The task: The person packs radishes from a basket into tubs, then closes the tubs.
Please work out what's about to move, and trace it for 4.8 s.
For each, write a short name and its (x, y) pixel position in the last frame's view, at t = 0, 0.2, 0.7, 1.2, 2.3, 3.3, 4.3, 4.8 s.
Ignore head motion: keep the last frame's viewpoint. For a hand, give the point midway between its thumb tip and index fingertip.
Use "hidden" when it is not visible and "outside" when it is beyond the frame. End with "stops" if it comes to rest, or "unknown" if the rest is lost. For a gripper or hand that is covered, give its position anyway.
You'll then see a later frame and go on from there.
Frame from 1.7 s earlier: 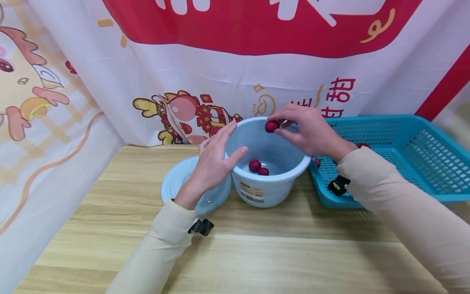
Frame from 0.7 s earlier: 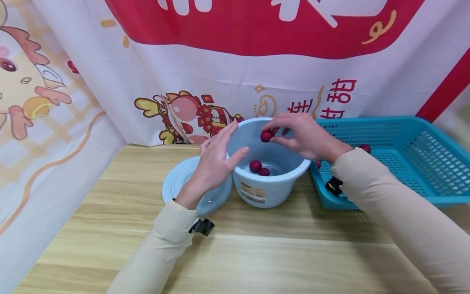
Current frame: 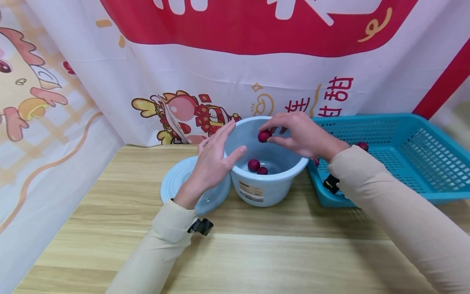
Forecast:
red radish: (264, 136) (264, 136) (268, 166) stops
red radish: (316, 162) (316, 162) (316, 162) (316, 162) (316, 162) (316, 162) (316, 151) (318, 135)
right hand: (261, 138) (261, 138) (261, 138) (262, 138) (313, 132) (309, 156) (310, 150) (313, 136)

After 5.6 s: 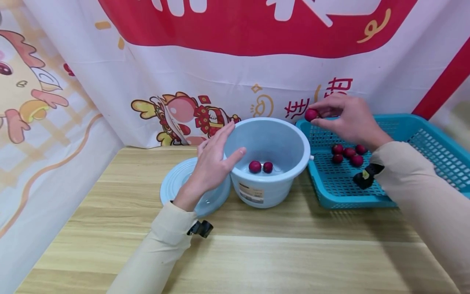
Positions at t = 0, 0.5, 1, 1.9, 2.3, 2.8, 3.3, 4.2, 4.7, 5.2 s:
red radish: (311, 115) (289, 120) (275, 132) (272, 138) (272, 138) (272, 138) hidden hidden hidden hidden
right hand: (306, 116) (285, 122) (273, 134) (269, 139) (269, 139) (269, 140) (269, 141) (303, 121) (332, 126) (339, 137)

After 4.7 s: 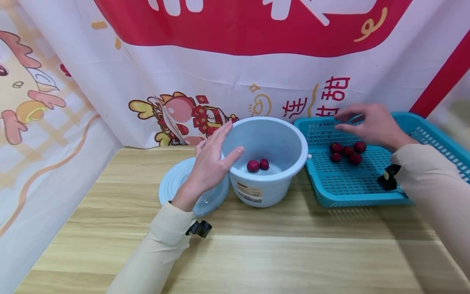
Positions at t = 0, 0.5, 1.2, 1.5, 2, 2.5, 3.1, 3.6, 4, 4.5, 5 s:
red radish: (336, 148) (336, 148) (336, 148) (335, 149) (335, 147) (332, 133) (318, 118) (304, 116) (290, 117) (276, 121) (269, 128)
right hand: (330, 125) (337, 135) (332, 144) (333, 146) (332, 145) (329, 132) (316, 118) (302, 115) (287, 117) (274, 122) (269, 129)

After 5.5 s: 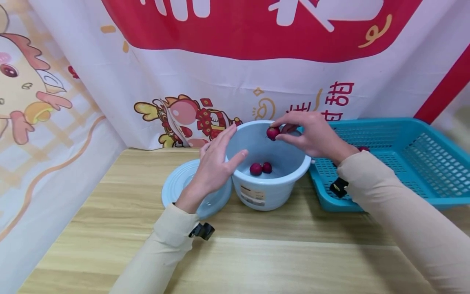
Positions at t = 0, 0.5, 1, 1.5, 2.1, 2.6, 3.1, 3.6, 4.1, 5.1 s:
red radish: (272, 133) (271, 135) (271, 135) (271, 136) (250, 175) stops
right hand: (272, 134) (270, 135) (270, 136) (270, 137) (271, 137) (277, 131) (314, 126) (331, 141) (333, 152) (332, 157)

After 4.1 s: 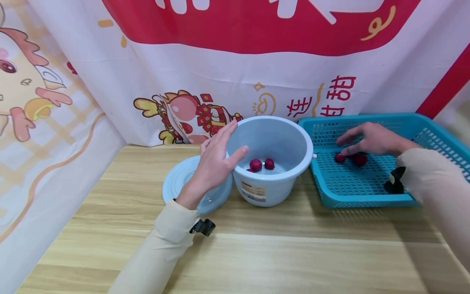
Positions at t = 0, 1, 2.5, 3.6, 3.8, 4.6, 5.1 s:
red radish: (340, 158) (339, 155) (319, 110) (280, 127) (279, 129) (275, 134) (275, 134)
right hand: (334, 148) (334, 153) (314, 111) (278, 129) (276, 132) (272, 137) (272, 137)

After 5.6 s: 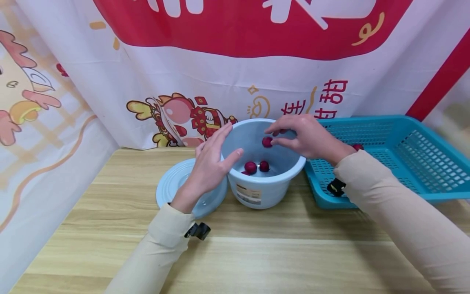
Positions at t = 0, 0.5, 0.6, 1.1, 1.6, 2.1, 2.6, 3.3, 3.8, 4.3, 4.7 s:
red radish: (343, 154) (343, 154) (343, 154) (343, 154) (343, 154) (343, 154) (343, 154) (343, 154) (342, 153) (337, 141) (332, 135)
right hand: (266, 140) (266, 141) (266, 140) (279, 129) (310, 123) (332, 129) (339, 141) (338, 149) (338, 150) (333, 141) (328, 133)

